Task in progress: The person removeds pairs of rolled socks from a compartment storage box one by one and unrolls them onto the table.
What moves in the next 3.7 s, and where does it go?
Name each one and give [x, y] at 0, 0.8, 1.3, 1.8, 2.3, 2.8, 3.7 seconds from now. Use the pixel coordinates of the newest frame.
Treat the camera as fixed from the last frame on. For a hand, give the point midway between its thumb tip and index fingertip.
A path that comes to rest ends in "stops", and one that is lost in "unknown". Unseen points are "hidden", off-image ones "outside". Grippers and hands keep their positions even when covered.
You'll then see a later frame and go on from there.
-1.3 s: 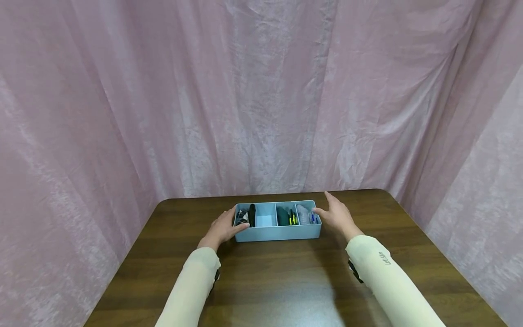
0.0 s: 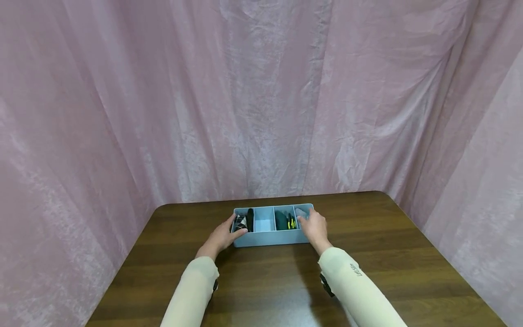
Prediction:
gray sock with blue stripe: [302, 215] [301, 215] [300, 214] [300, 214] [299, 211] [300, 203] [273, 204]
right hand: [301, 212] [301, 218] [301, 221] [300, 223] [304, 219] [301, 201] [275, 207]

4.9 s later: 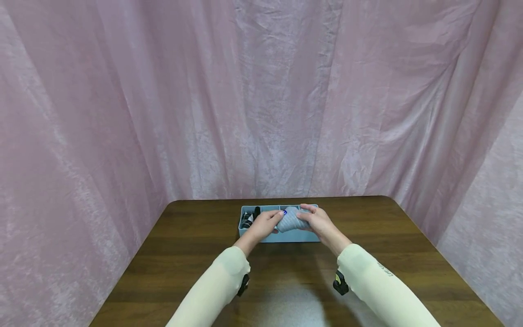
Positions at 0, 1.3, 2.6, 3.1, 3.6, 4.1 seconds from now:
gray sock with blue stripe: [291, 220] [308, 257] [317, 276] stops
left hand: [282, 211] [303, 256] [305, 269] [301, 272] [306, 284] [306, 286]
right hand: [295, 209] [311, 253] [321, 261] [321, 258] [320, 258] [317, 262]

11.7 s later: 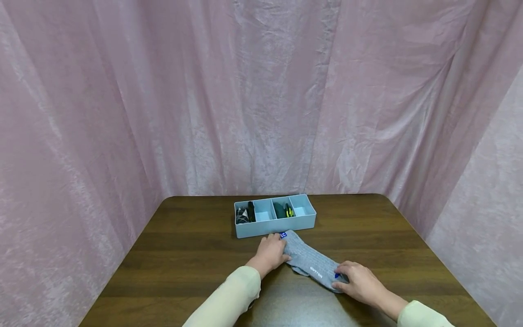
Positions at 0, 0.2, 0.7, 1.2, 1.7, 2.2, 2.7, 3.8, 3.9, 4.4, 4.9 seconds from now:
gray sock with blue stripe: [311, 262] [313, 264] [315, 264] [316, 266] [315, 267] [318, 268] [318, 268] [319, 267] [321, 267] [322, 265] [326, 265]
left hand: [284, 253] [290, 255] [299, 258] [301, 256] [299, 257] [294, 257] [296, 259] stops
right hand: [330, 277] [327, 270] [323, 282] [316, 278] [319, 266] [328, 251] [325, 254] [325, 255] [326, 254] [328, 256] [335, 257]

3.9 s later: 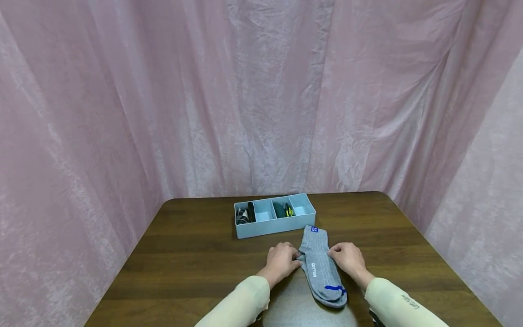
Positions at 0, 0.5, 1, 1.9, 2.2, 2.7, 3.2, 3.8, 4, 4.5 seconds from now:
gray sock with blue stripe: [321, 265] [322, 263] [327, 263] [356, 268] [358, 269] [355, 268] [355, 269] [359, 274] [361, 279] [361, 279]
gray sock with blue stripe: [306, 265] [307, 268] [310, 270] [321, 270] stops
left hand: [296, 260] [299, 259] [299, 259] [300, 260] [300, 259] [312, 267] [316, 270] [304, 251] [298, 244] [276, 225]
right hand: [326, 252] [328, 255] [335, 255] [362, 261] [359, 258] [339, 268] [339, 266] [332, 247] [329, 242] [322, 230]

